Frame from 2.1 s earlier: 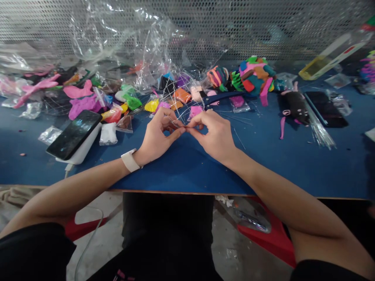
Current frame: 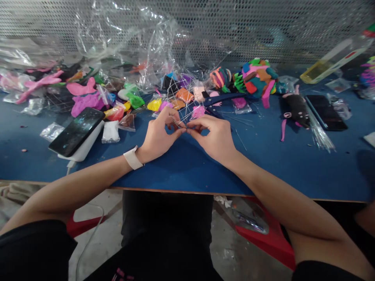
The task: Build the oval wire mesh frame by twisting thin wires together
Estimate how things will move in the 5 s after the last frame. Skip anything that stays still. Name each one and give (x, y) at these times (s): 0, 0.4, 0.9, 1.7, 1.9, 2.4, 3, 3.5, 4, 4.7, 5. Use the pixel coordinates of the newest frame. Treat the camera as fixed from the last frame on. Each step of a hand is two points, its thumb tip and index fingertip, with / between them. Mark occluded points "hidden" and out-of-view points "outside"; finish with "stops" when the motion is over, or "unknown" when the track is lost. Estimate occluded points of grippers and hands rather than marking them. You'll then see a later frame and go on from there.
oval wire mesh frame: (186, 102) (188, 102) (188, 99) (191, 99) (191, 101) (188, 104) (185, 111) (186, 111) (183, 103) (186, 115) (185, 117)
left hand: (184, 129)/(177, 121) (185, 130)/(177, 121) (183, 131)/(181, 124) (182, 130)/(180, 122) (182, 131)/(179, 121) (185, 129)/(175, 121) (187, 128)/(176, 120) (187, 128)/(176, 119) (184, 126)/(175, 117) (177, 127)/(178, 112) (168, 121)/(171, 103)
right hand: (187, 129)/(185, 128) (187, 130)/(186, 127) (191, 131)/(189, 130) (185, 133)/(190, 132) (185, 133)/(190, 133) (186, 132)/(188, 134) (188, 127)/(187, 129) (188, 129)/(187, 136) (189, 127)/(186, 131) (196, 117)/(193, 118) (200, 118)/(196, 120)

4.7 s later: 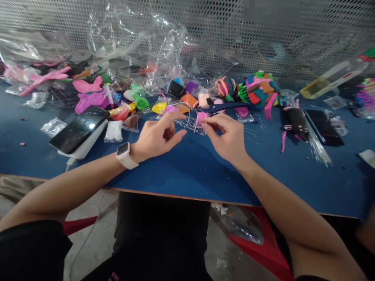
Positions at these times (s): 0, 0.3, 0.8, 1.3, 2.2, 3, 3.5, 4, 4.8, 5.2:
oval wire mesh frame: (192, 120) (190, 122) (187, 127) (188, 129) (187, 130) (188, 129) (187, 128) (187, 128) (179, 141) (180, 142)
left hand: (182, 131)/(184, 117) (173, 124)/(177, 107) (175, 127)/(173, 126) (175, 135)/(164, 140) (179, 135)/(170, 139) (179, 137)/(170, 143) (178, 137)/(170, 144) (178, 136)/(171, 144) (170, 141)/(156, 145) (169, 142)/(158, 147)
right hand: (202, 123)/(198, 124) (204, 124)/(200, 125) (201, 133)/(198, 133) (204, 133)/(200, 128) (202, 134)/(200, 132) (203, 130)/(202, 129) (203, 128)/(198, 129) (203, 128)/(198, 130) (195, 153)/(193, 154) (196, 154)/(193, 155)

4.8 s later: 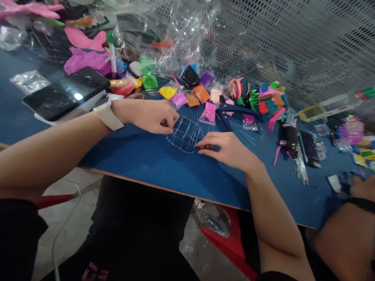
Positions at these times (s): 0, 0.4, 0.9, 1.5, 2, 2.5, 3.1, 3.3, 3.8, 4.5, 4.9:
left hand: (175, 132)/(159, 133) (173, 132)/(159, 135) (174, 132)/(160, 135) (174, 133)/(161, 136) (173, 131)/(162, 133) (177, 132)/(163, 135) (177, 129)/(175, 136) (176, 129)/(178, 132) (176, 130)/(175, 133) stops
right hand: (198, 149)/(196, 150) (199, 151)/(195, 151) (197, 150)/(196, 151) (196, 150)/(198, 151) (195, 145)/(198, 143) (195, 135)/(193, 135) (200, 137)/(197, 128) (201, 136)/(198, 126) (193, 137)/(193, 128) (197, 140)/(199, 129) (197, 140)/(198, 127)

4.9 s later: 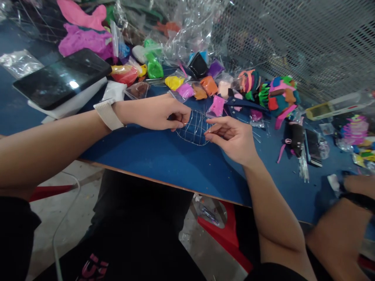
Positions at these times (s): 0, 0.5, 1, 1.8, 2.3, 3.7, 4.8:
oval wire mesh frame: (193, 126) (193, 126) (195, 121) (199, 113) (199, 106) (207, 113) (204, 114)
left hand: (182, 125)/(180, 129) (182, 124)/(181, 127) (182, 124)/(183, 126) (190, 124)/(187, 125) (194, 122)/(191, 121) (200, 131)/(199, 125) (199, 134)/(211, 131)
right hand: (204, 136)/(206, 122) (204, 134)/(205, 121) (186, 136)/(182, 131) (192, 131)/(186, 127) (193, 132)/(190, 125) (199, 133)/(202, 130) (201, 135)/(214, 129)

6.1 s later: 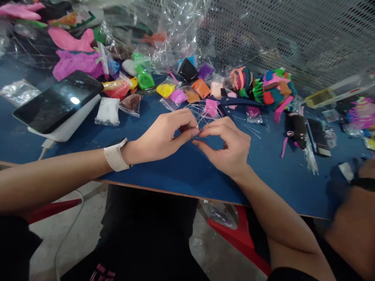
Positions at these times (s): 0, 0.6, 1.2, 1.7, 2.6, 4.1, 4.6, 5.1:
oval wire mesh frame: (199, 119) (199, 121) (199, 122) (202, 120) (202, 128) (212, 93) (222, 96) (216, 93)
left hand: (196, 130)/(191, 137) (196, 131)/(190, 138) (197, 134)/(191, 140) (196, 132)/(191, 138) (197, 137)/(192, 144) (192, 145)/(190, 144) (193, 143)/(197, 143) (196, 144)/(199, 145)
right hand: (194, 138)/(198, 139) (194, 138)/(194, 139) (195, 137)/(197, 139) (199, 136)/(200, 135) (197, 144)/(199, 150) (203, 144)/(202, 141) (208, 146)/(206, 143) (210, 137)/(204, 139)

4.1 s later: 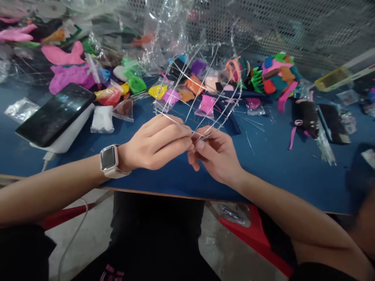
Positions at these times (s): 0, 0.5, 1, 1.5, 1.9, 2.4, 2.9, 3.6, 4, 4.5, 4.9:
oval wire mesh frame: (198, 91) (208, 92) (201, 90) (202, 90) (203, 91) (203, 91) (202, 91) (203, 93) (202, 95) (201, 100) (199, 103)
left hand: (185, 146)/(184, 145) (185, 144)/(190, 143) (189, 144)/(192, 145) (193, 142)/(194, 141) (196, 138)/(196, 131) (197, 139)/(198, 131) (195, 138)/(196, 133) (195, 140)/(199, 131) (195, 139)/(196, 133) (197, 142)/(194, 135) (197, 140)/(189, 138)
right hand: (192, 145)/(194, 141) (196, 146)/(197, 143) (199, 137)/(196, 138) (201, 135)/(196, 136) (199, 136)/(196, 134) (198, 138)/(197, 136) (197, 137)/(196, 137) (196, 139)/(195, 137) (197, 138)/(195, 137) (196, 138)/(196, 138) (193, 140)/(196, 139)

